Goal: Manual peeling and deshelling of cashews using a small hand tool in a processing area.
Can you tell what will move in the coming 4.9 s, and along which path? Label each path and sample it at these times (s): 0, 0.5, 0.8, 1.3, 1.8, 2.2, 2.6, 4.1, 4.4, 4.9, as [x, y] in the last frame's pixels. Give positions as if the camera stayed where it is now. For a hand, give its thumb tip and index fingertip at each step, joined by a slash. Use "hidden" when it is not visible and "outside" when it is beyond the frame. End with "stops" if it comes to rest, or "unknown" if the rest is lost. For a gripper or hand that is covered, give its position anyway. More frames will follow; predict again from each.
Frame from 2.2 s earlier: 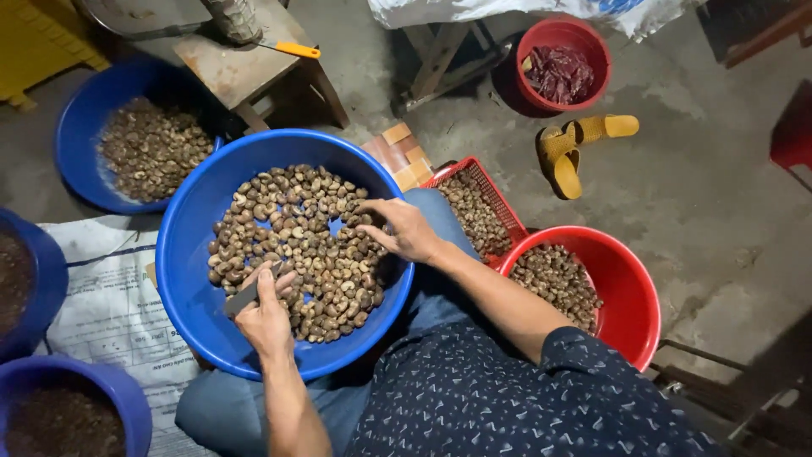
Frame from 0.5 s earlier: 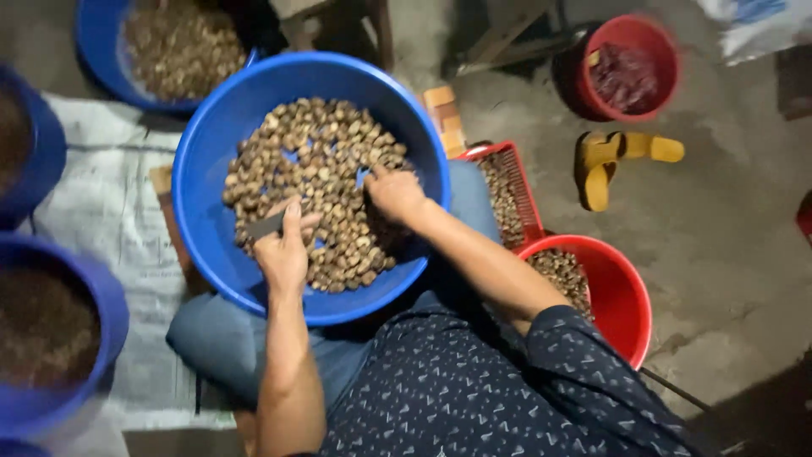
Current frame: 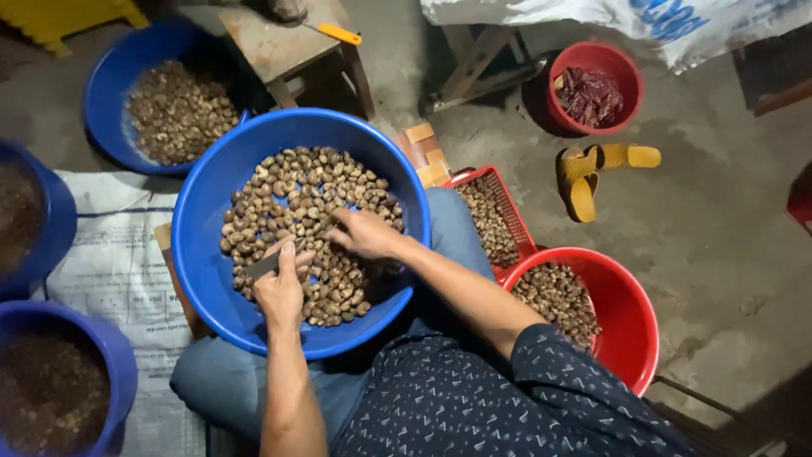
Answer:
cashew nut: [332, 226] [314, 236] [311, 237] [312, 237] [312, 237] [313, 237] [313, 237] stops
left hand: [287, 245]/[294, 238] [295, 246]/[301, 238] [294, 246]/[300, 236] [295, 246]/[300, 237] [296, 247]/[302, 237] [296, 247]/[304, 237] [295, 247]/[301, 238] [305, 249]/[309, 241] stops
right hand: [334, 236]/[338, 226] [319, 240]/[322, 242] [318, 243]/[317, 245] [320, 244]/[320, 245] [320, 245]/[320, 243] [321, 245]/[316, 235] [319, 248]/[312, 231] [322, 256]/[319, 235] [324, 256]/[327, 244] [328, 249]/[328, 247]

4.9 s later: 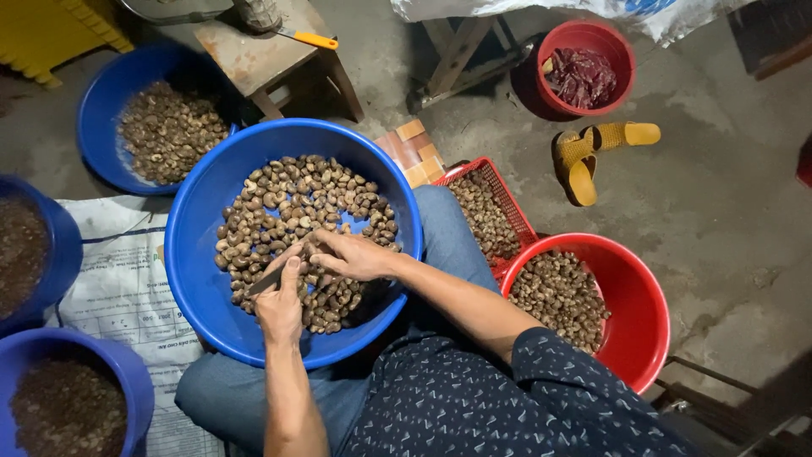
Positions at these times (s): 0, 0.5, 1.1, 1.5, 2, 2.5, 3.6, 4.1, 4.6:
small flat peeling knife: [268, 281] [268, 281] [267, 283] [270, 283] [269, 283] [269, 281] [256, 285] [252, 290] [237, 300]
cashew nut: [308, 250] [309, 249] [309, 248] [310, 248] [310, 248] [311, 248] [319, 235] hidden hidden
left hand: [295, 258]/[300, 249] [296, 258]/[301, 248] [293, 260]/[299, 249] [296, 259]/[300, 248] [293, 258]/[298, 249] [293, 259]/[298, 249] [278, 261]/[283, 252] [272, 269]/[273, 259] [254, 279]/[256, 266]
right hand: [318, 257]/[320, 254] [316, 256]/[320, 255] [319, 251]/[310, 245] [316, 253]/[315, 246] [315, 253]/[316, 245] [317, 253]/[317, 244] [323, 239]/[326, 228] [485, 178]/[488, 175] [442, 170]/[441, 158]

